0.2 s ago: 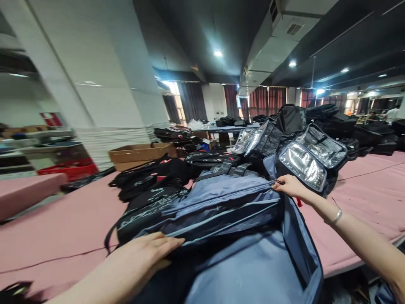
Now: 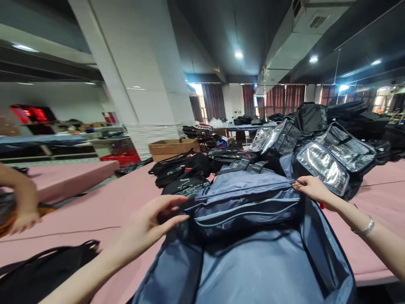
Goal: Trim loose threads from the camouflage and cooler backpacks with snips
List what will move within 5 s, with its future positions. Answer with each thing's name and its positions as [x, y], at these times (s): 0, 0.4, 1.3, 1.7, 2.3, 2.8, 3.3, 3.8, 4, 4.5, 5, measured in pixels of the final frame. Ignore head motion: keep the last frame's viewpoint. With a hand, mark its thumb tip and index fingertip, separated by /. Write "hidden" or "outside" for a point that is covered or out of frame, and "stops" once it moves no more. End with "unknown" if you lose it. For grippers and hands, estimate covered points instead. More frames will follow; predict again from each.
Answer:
camouflage backpack with gray lining: [247, 245] [244, 251] [255, 237] [255, 231] [257, 232] [257, 233] [257, 235] [255, 235] [253, 232] [254, 232] [257, 233]
red-handled thread snips: [321, 204] [331, 208] hidden hidden [303, 178] [305, 177] [307, 176] [268, 189] [268, 189] [287, 182] [287, 182]
left hand: [187, 218]/[188, 206] [190, 213]/[181, 224] [258, 199]/[252, 201] [258, 197]/[256, 201] [258, 197]/[255, 201] [256, 190]/[257, 191] [254, 188]/[253, 193] [255, 190]/[254, 196] [256, 189]/[255, 195] [264, 194]/[262, 190] [271, 194]/[270, 198]
right hand: [294, 185]/[298, 192] [296, 187]/[299, 193] [271, 191]/[277, 191] [272, 182]/[273, 176] [272, 188]/[272, 187] [273, 185]/[271, 184] [277, 186]/[275, 187] [271, 190]/[269, 186] [271, 188]/[270, 186] [281, 189]/[285, 192] [288, 183]/[286, 181]

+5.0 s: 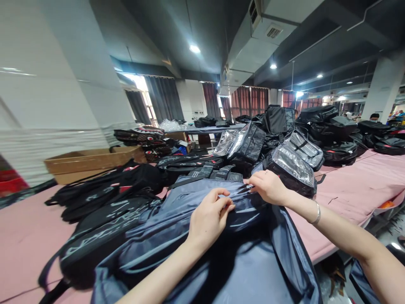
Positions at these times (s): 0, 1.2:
camouflage backpack with gray lining: [215, 252] [205, 270]
red-handled thread snips: [248, 187] [212, 204]
left hand: [231, 204]/[230, 208] [183, 218]/[184, 222]
right hand: [249, 188]/[247, 187] [216, 202]/[215, 201]

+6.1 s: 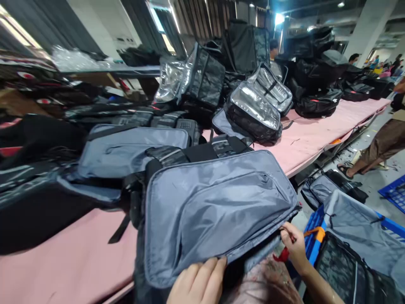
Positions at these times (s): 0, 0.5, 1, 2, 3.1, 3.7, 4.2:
camouflage backpack with gray lining: [212, 215] [202, 201] [205, 228] stops
red-handled thread snips: [288, 245] [254, 209] [280, 245] [289, 241] [294, 247] [292, 238] [289, 236]
right hand: [280, 234]/[280, 240] [255, 184]/[261, 195] [273, 223]/[273, 237] [278, 235]/[275, 231] [283, 235]/[284, 237] [292, 238]/[287, 234] [289, 237]/[285, 233]

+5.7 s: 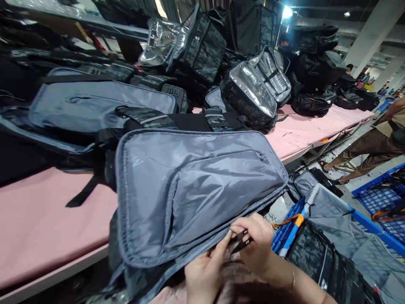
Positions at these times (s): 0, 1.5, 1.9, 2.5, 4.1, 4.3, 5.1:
red-handled thread snips: [240, 241] [266, 226] [258, 229] [261, 221] [246, 229] [247, 229] [250, 227]
right hand: [238, 226]/[232, 231] [256, 222]/[261, 216] [251, 210]/[253, 216] [250, 216]/[251, 224] [242, 232]/[240, 236] unknown

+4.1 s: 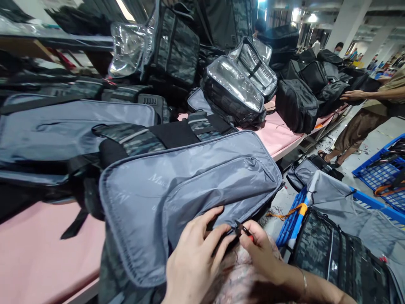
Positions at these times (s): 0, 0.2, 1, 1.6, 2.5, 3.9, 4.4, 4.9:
red-handled thread snips: [246, 232] [246, 231] [250, 229] [248, 228] [232, 246] [264, 226] [248, 230] [269, 213]
left hand: [228, 234]/[228, 228] [228, 235]/[230, 231] [229, 235]/[232, 232] [217, 248]/[222, 249] [209, 255]/[213, 257] [231, 225]/[232, 228] [233, 226]/[235, 229] unknown

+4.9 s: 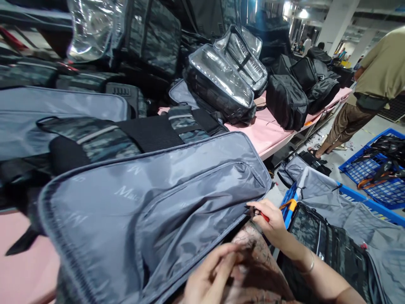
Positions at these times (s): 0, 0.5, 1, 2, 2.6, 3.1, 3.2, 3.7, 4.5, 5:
camouflage backpack with gray lining: [156, 212] [154, 216] [152, 221] [150, 223] [140, 214] [144, 219] [145, 221] [149, 222] stops
red-handled thread snips: [257, 213] [253, 210] [249, 209] [246, 219] [260, 202] [260, 204] [262, 205] [249, 236] [242, 242] [246, 237]
right hand: [255, 216]/[248, 206] [259, 211]/[253, 208] [253, 208]/[245, 205] [252, 214]/[247, 216] [266, 202]/[259, 200] [263, 204]/[258, 203] [262, 206]/[259, 204] [244, 245]/[245, 238] [240, 250]/[241, 239] [243, 248]/[246, 235]

